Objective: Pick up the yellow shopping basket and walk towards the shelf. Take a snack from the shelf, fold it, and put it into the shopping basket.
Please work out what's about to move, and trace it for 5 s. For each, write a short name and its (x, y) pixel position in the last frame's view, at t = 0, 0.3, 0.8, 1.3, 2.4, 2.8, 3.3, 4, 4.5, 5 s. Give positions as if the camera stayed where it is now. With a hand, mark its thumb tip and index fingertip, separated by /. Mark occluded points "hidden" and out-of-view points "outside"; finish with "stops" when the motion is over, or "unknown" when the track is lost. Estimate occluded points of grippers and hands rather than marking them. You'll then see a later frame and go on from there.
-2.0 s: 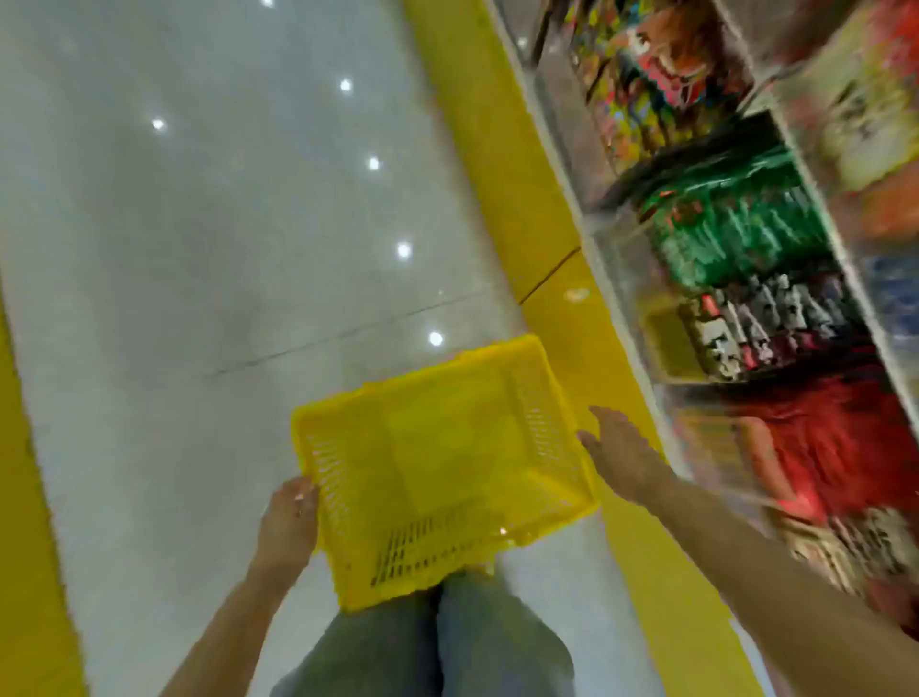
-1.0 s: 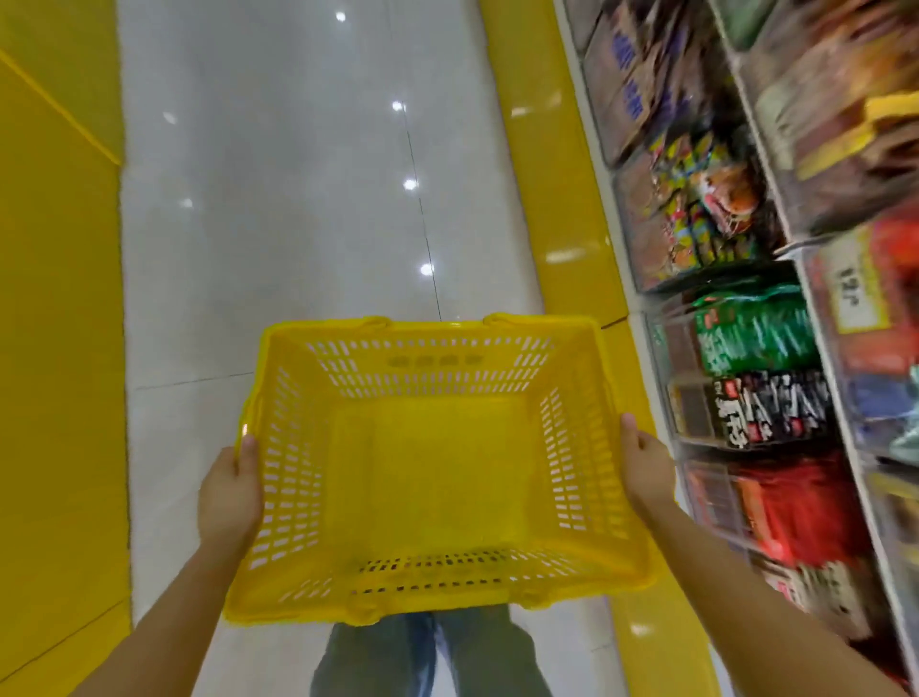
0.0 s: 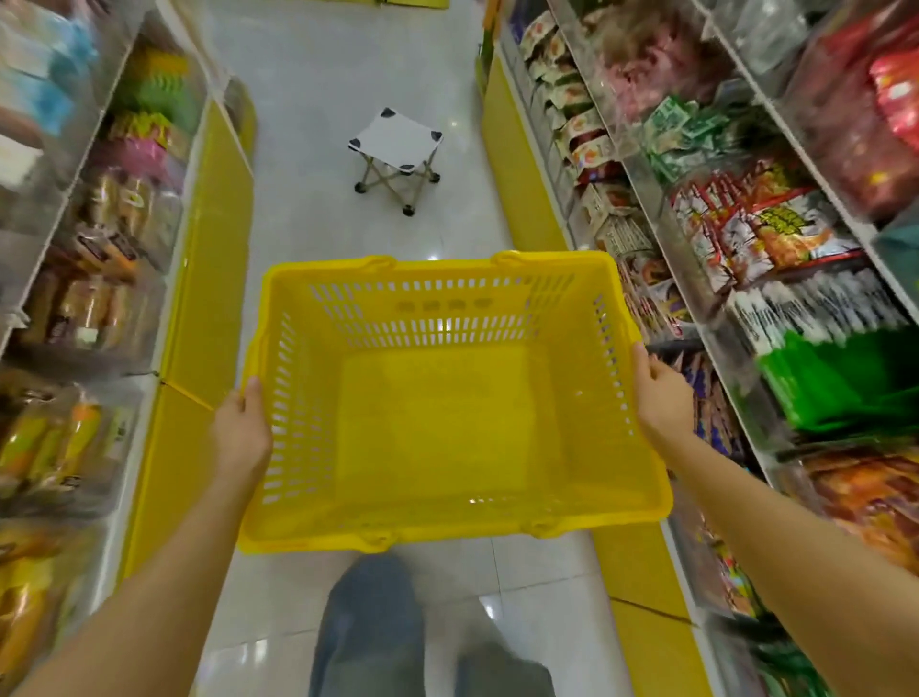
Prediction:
yellow shopping basket: (451, 402) (429, 317) (414, 183) (398, 108) (415, 10) outside (422, 0) (422, 65) (422, 123) (429, 130)
left hand: (248, 375)/(260, 404) (257, 236)/(263, 267) (265, 90)/(270, 126) outside/(268, 25) outside outside outside outside/(362, 4) (371, 56)/(372, 67) (382, 69)/(377, 74)
right hand: (637, 342)/(631, 386) (593, 253)/(587, 296) (541, 83)/(538, 125) (493, 11)/(493, 43) outside outside outside (477, 14)/(474, 32) (472, 92)/(473, 105) (474, 104)/(478, 115)

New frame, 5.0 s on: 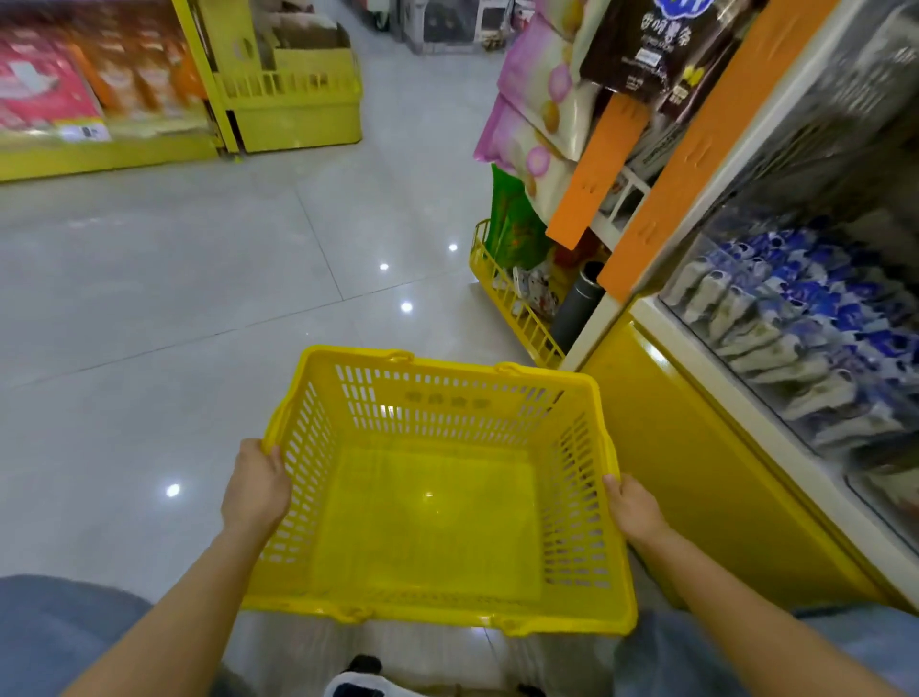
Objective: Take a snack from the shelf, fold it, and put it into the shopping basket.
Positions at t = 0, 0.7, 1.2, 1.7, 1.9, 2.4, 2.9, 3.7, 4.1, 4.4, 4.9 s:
yellow shopping basket: (442, 490) (442, 465) (442, 465) (442, 465) (442, 465) (442, 465) (463, 491) (451, 455) stops
blue and white cookie packet: hidden hidden hidden (786, 225) (769, 265) (556, 419) (432, 430) (472, 401) (514, 421) (523, 427) (540, 393)
left hand: (274, 446)/(261, 456) (705, 274)/(708, 262) (732, 263)/(731, 270) (736, 271)/(752, 268) (692, 298)/(707, 305) (542, 408)/(554, 393) (315, 361)/(310, 377) (479, 352)/(479, 371) (528, 391)/(518, 396) (540, 387)/(530, 399) (527, 363)/(530, 362)
right hand: (606, 475)/(613, 487) (804, 288)/(791, 273) (729, 234)/(731, 244) (842, 199)/(834, 207) (862, 236)/(850, 238) (556, 412)/(560, 408) (433, 420)/(437, 417) (487, 381)/(484, 384) (528, 394)/(532, 396) (534, 394)/(539, 399) (530, 418)/(559, 379)

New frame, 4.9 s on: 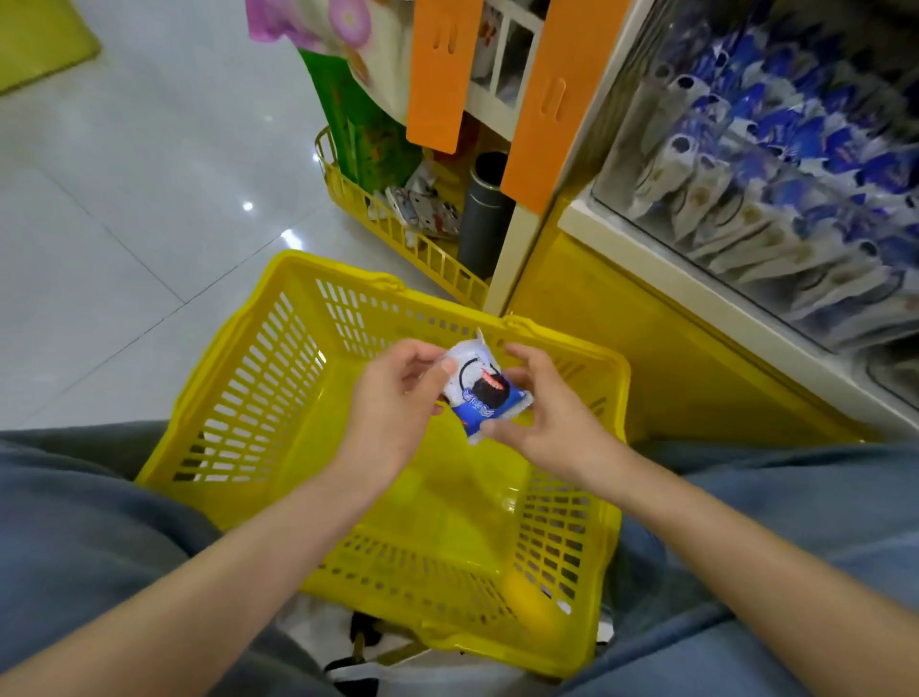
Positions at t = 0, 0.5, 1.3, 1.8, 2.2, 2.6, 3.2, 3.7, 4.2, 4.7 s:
blue and white cookie packet: (481, 388) (477, 411) (475, 351) (479, 385) (490, 397) (474, 382) (491, 375) (464, 403) (502, 434) (871, 65)
left hand: (449, 356)/(454, 358) (478, 352)/(475, 382) (459, 354)/(475, 342) (489, 391)/(470, 352) (480, 382)/(477, 364) (450, 349)/(453, 341) (468, 382)/(480, 337) (463, 394)/(479, 374) (482, 391)/(489, 405) (722, 125)/(737, 68)
right hand: (479, 425)/(497, 351) (480, 363)/(488, 365) (504, 330)/(507, 311) (491, 355)/(502, 371) (483, 368)/(498, 373) (459, 387)/(467, 358) (483, 375)/(483, 343) (448, 456)/(472, 371) (499, 442)/(498, 423) (882, 61)/(868, 83)

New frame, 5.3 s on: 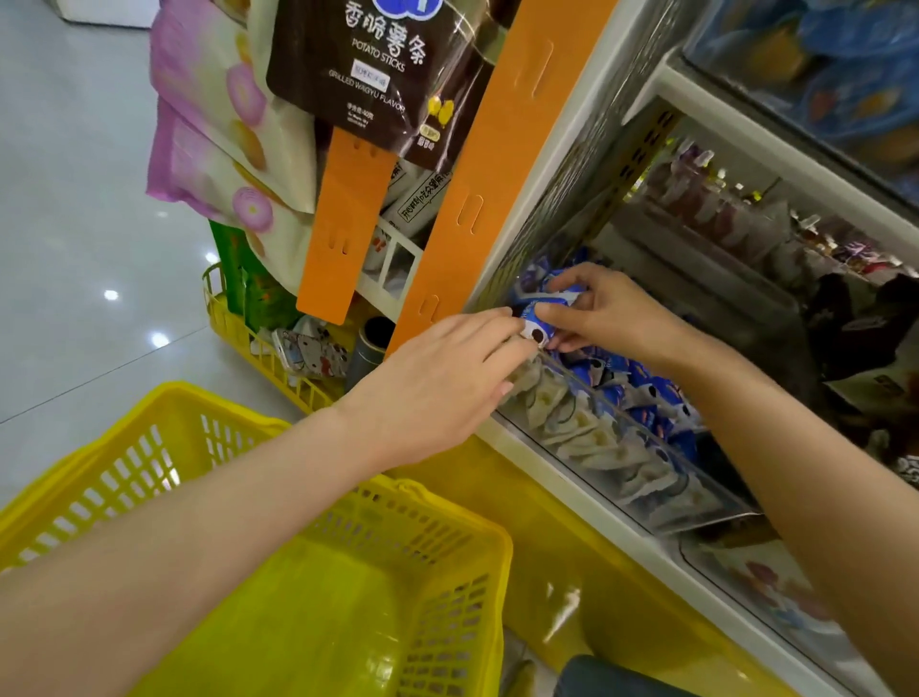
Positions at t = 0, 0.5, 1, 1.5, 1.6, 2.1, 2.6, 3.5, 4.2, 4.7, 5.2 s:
blue and white cookie packet: hidden hidden (568, 322) (398, 530) (374, 533) (327, 524) (344, 472) (344, 548) (345, 469) (349, 439) (362, 464)
left hand: (503, 385)/(526, 342) (513, 391)/(533, 341) (518, 352)/(544, 332) (391, 483)/(397, 472) (376, 492)/(371, 488) (326, 457)/(319, 485) (327, 483)/(318, 458) (333, 481)/(332, 490) (314, 470)/(313, 494) (338, 486)/(360, 443) (322, 483)/(336, 452)
right hand: (533, 305)/(539, 291) (535, 295)/(553, 290) (584, 284)/(582, 288) (433, 484)/(431, 496) (408, 481)/(401, 500) (320, 476)/(335, 472) (375, 460)/(380, 448) (350, 480)/(350, 495) (369, 470)/(365, 471) (336, 517)/(339, 490) (377, 453)/(372, 443)

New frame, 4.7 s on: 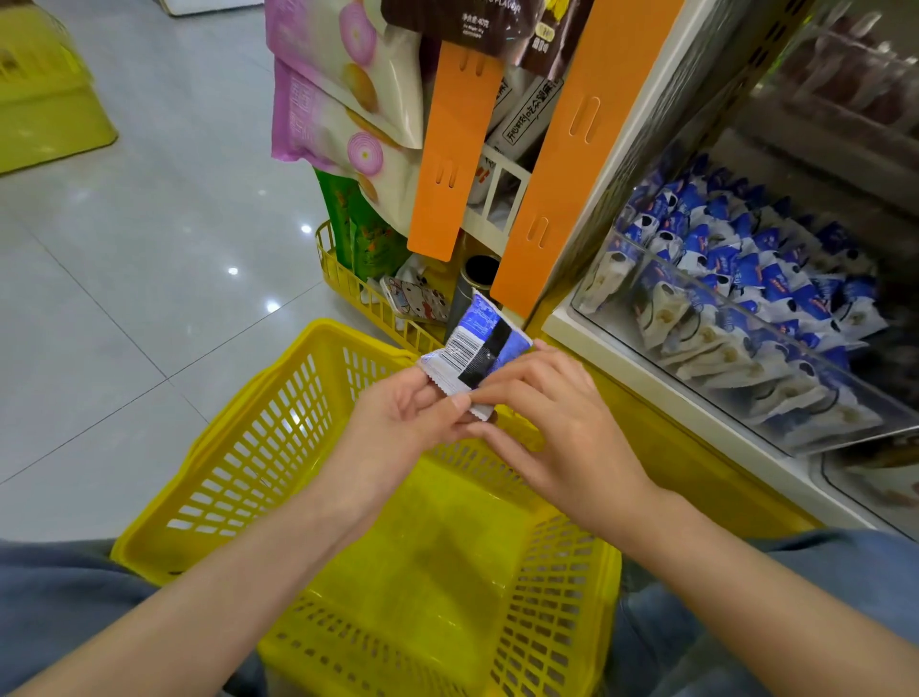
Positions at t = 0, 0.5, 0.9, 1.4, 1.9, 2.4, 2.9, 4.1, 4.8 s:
blue and white cookie packet: (477, 354) (487, 379) (484, 375) (547, 350) (574, 341) (530, 310) (590, 352) (689, 250) (643, 300)
blue and white cookie packet: hidden hidden hidden hidden (672, 248) (556, 382) (557, 431) (551, 379) (550, 377)
left hand: (471, 394)/(486, 358) (451, 396)/(461, 370) (477, 362)/(490, 356) (549, 346)/(553, 325) (573, 336)/(571, 311) (518, 323)/(546, 333) (601, 403)/(586, 343) (574, 348)/(562, 343) (573, 341)/(558, 330)
right hand: (471, 419)/(471, 398) (501, 366)/(497, 358) (490, 425)/(479, 378) (716, 209)/(704, 216) (669, 251)/(690, 269) (580, 346)/(585, 340) (577, 330)/(571, 328) (686, 246)/(711, 235) (652, 237)/(660, 243)

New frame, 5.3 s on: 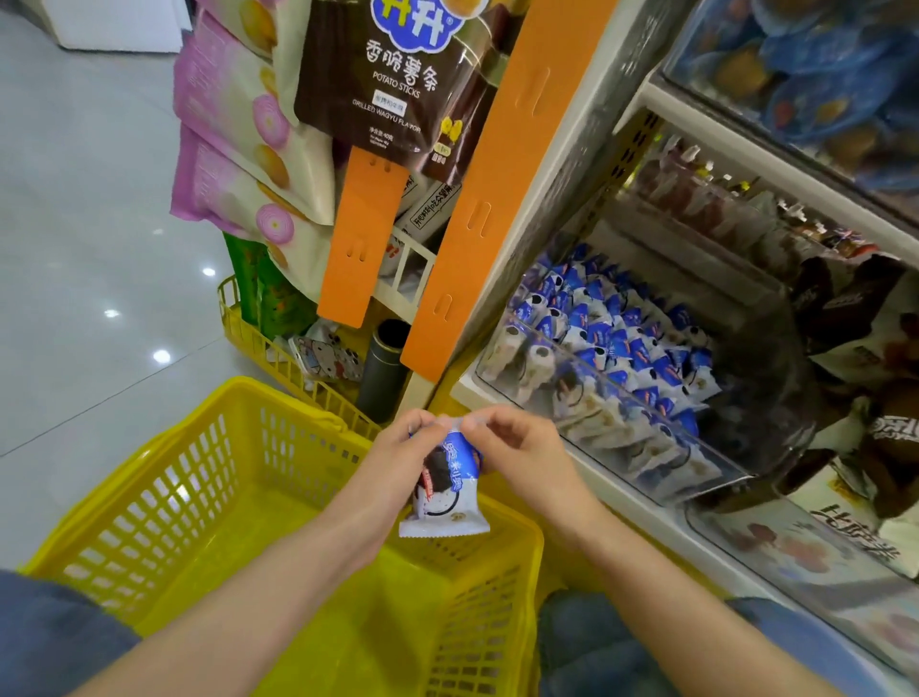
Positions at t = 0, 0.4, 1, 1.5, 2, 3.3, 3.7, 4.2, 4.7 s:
blue and white cookie packet: (444, 480) (433, 477) (446, 436) (414, 521) (420, 464) (403, 484) (408, 502) (398, 495) (409, 490)
left hand: (451, 417)/(448, 442) (442, 418)/(438, 448) (428, 440)/(422, 422) (408, 464)/(421, 475) (381, 447)/(384, 470) (421, 494)/(406, 461) (412, 491)/(405, 475) (386, 458)/(384, 470) (378, 480)/(398, 469)
right hand: (460, 420)/(450, 431) (443, 440)/(446, 440) (477, 441)/(487, 426) (418, 470)/(418, 468) (431, 455)/(432, 451) (420, 462)/(422, 473) (408, 474)/(413, 488) (384, 489)/(386, 447) (413, 469)/(397, 446)

